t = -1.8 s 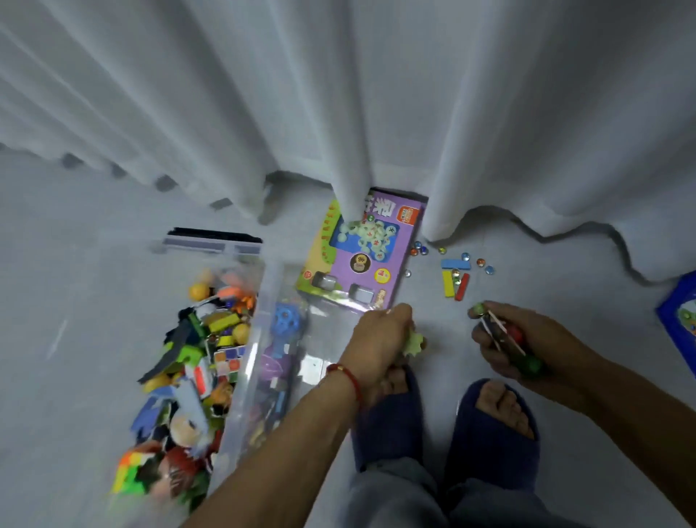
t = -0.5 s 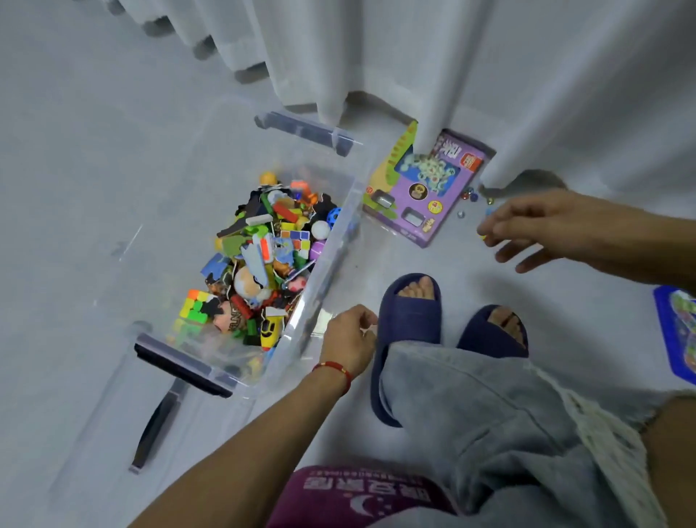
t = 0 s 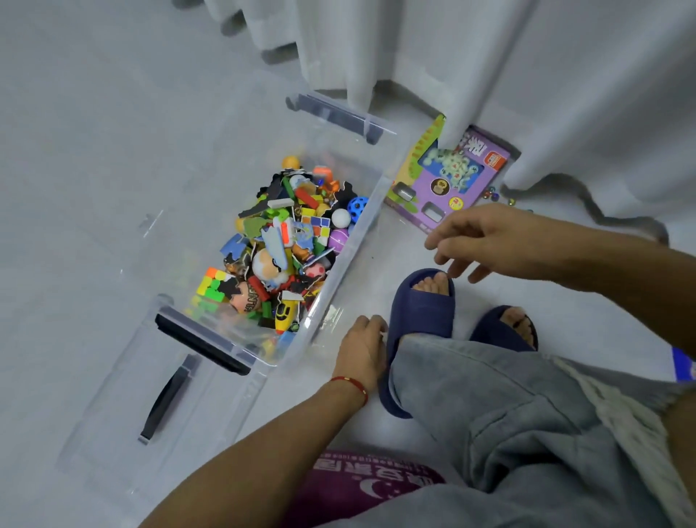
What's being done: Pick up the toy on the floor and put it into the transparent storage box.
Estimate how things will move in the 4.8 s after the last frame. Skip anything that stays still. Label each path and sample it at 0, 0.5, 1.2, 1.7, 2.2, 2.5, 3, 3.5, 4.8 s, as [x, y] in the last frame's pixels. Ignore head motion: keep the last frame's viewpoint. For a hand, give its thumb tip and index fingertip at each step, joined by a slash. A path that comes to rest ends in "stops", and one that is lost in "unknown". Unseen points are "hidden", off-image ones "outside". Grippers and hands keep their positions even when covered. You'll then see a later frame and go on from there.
yellow and red blocks: [515, 231] [515, 231] [502, 232] [487, 248] [452, 204] [314, 186] stops
light blue block: [520, 214] [520, 214] [520, 214] [520, 214] [520, 214] [520, 214] [520, 214] [519, 216] [544, 307]
bunch of glass marbles: [492, 195] [492, 195] [492, 195] [492, 195] [492, 195] [492, 195] [492, 195] hidden [515, 209]
left hand: [386, 338]/[387, 328] [361, 177]/[351, 135] [490, 216]/[497, 206] [496, 227]/[498, 225] [410, 181]/[415, 175] [287, 202]/[285, 187] [497, 221]/[505, 209] [506, 195]/[516, 174] [519, 209]/[519, 206]
right hand: [438, 242]/[425, 245] [520, 162]/[506, 171] [500, 232]/[524, 214] [504, 240]/[514, 235] [472, 176]/[470, 179] [358, 133]/[344, 120] [585, 259]/[584, 253] [509, 222]/[527, 200] [552, 301]/[560, 297]

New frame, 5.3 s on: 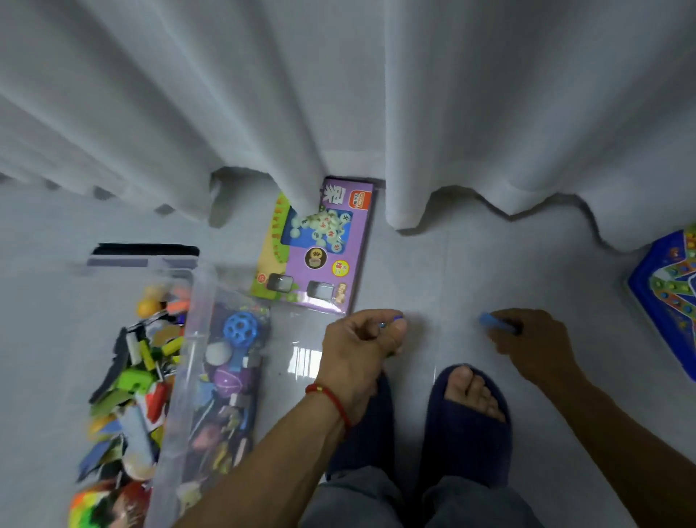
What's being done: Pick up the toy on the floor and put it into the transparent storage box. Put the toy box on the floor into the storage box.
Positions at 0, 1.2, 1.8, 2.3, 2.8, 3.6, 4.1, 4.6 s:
purple and green toy box: [316, 245] [327, 238] [318, 232] [32, 350] [180, 393] [184, 379] [186, 372] [186, 372]
light blue block: [497, 322] [123, 399] [123, 399] hidden hidden hidden hidden hidden
left hand: [402, 327]/[402, 322] [237, 355]/[172, 296] [203, 354]/[144, 308] outside [91, 512]/[62, 465] outside [664, 298]/[666, 235] [631, 226]/[674, 195]
right hand: [495, 330]/[493, 322] [320, 315]/[324, 291] [323, 274]/[325, 274] outside [98, 470]/[63, 478] unknown

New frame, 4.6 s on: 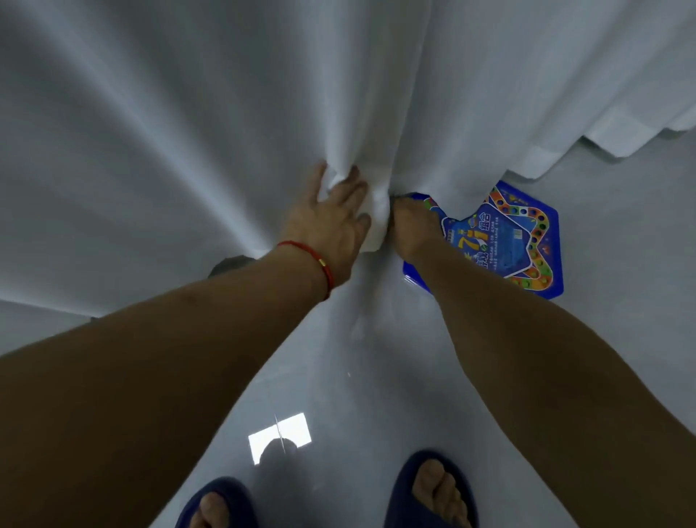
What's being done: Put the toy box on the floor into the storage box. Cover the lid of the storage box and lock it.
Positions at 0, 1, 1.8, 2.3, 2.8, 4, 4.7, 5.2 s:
blue hexagonal game box: [492, 242] [492, 242] [492, 242] [492, 242] [487, 248] outside outside outside
left hand: [348, 248]/[367, 208] outside outside [135, 509]/[194, 414] [269, 352]/[286, 298] unknown
right hand: [395, 227]/[394, 212] outside outside [432, 361]/[446, 354] [453, 325]/[478, 302] unknown

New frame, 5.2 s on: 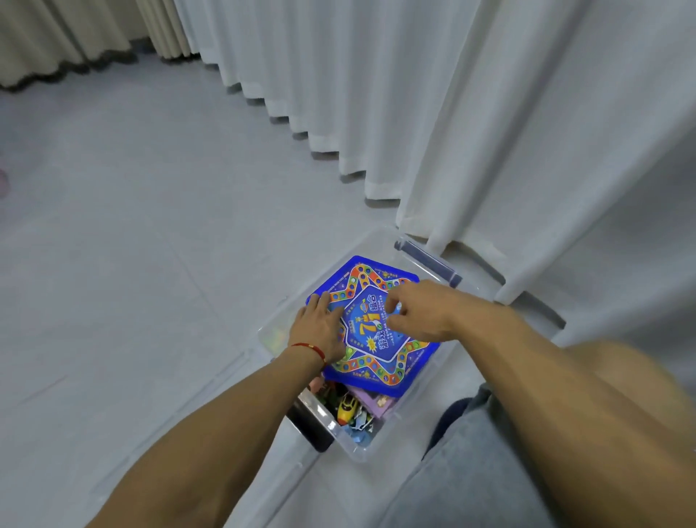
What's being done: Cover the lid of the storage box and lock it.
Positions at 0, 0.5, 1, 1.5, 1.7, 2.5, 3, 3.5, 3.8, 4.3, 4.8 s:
transparent storage box: [364, 343] [364, 343] [364, 343] [364, 343] [364, 343] [364, 343] [364, 343] [364, 343] [364, 343] [364, 343] [399, 341]
clear lid with black handle: [223, 446] [223, 446] [227, 494] [208, 487] [152, 457] [346, 313] [374, 330] [383, 327] [469, 309] [395, 304] [420, 313]
left hand: [349, 344]/[343, 306] [236, 429]/[228, 410] [230, 476]/[229, 463] [217, 478]/[219, 460] [155, 463]/[165, 432] [381, 311]/[352, 289] [423, 322]/[394, 277] [423, 316]/[416, 271] [492, 312]/[507, 289] [421, 283]/[425, 259] [458, 301]/[462, 275]
right hand: [384, 317]/[386, 309] [326, 344]/[325, 338] [320, 356]/[321, 351] [323, 361]/[322, 355] [316, 356]/[312, 348] [417, 285]/[441, 267] [454, 299]/[465, 275] [460, 275]/[470, 272] [553, 339]/[558, 348] [480, 278]/[487, 283] [517, 308]/[518, 311]

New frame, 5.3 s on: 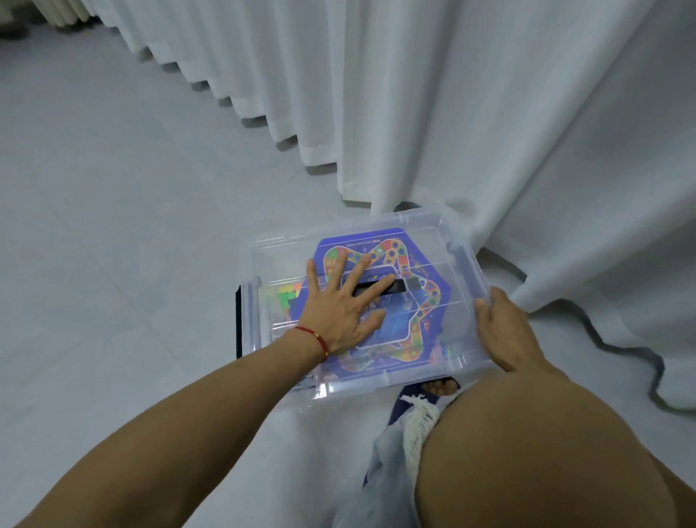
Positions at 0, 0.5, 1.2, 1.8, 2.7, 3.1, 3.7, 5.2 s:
transparent storage box: [359, 316] [369, 314] [379, 274] [375, 277] [367, 244] outside hidden outside
clear lid with black handle: [364, 299] [374, 298] [381, 261] [374, 263] [362, 233] outside hidden outside
blue hexagonal game box: [370, 308] [370, 308] [370, 308] [370, 308] [366, 242] outside hidden outside
left hand: [382, 306]/[386, 269] [383, 310]/[387, 272] [349, 251]/[341, 219] [287, 248]/[248, 262] [249, 201]/[246, 233] unknown
right hand: [480, 299]/[483, 307] [458, 270]/[476, 278] [469, 237]/[467, 243] [468, 243]/[484, 246] [470, 213]/[483, 215] outside unknown

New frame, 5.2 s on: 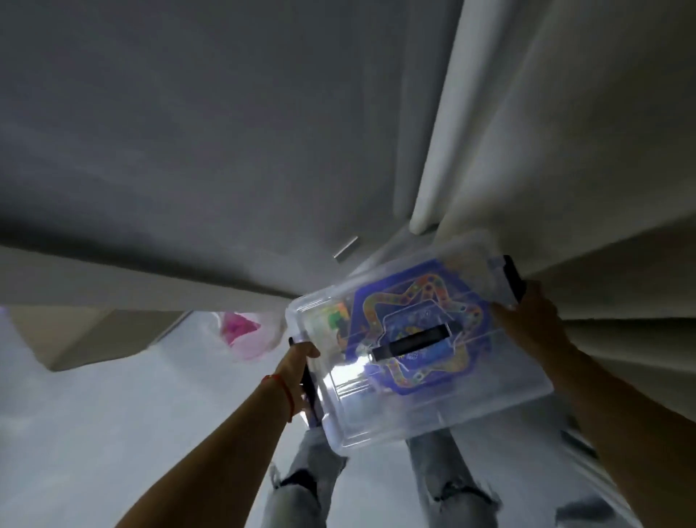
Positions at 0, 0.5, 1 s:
transparent storage box: [413, 346] [387, 304] [385, 292]
clear lid with black handle: [413, 342] [388, 300] [385, 289]
blue hexagonal game box: [415, 330] [390, 293] [387, 285]
left hand: [320, 357]/[322, 366] [343, 330]/[343, 335] [333, 323]/[332, 323]
right hand: [487, 304]/[516, 294] [417, 267]/[442, 248] [417, 256]/[421, 238]

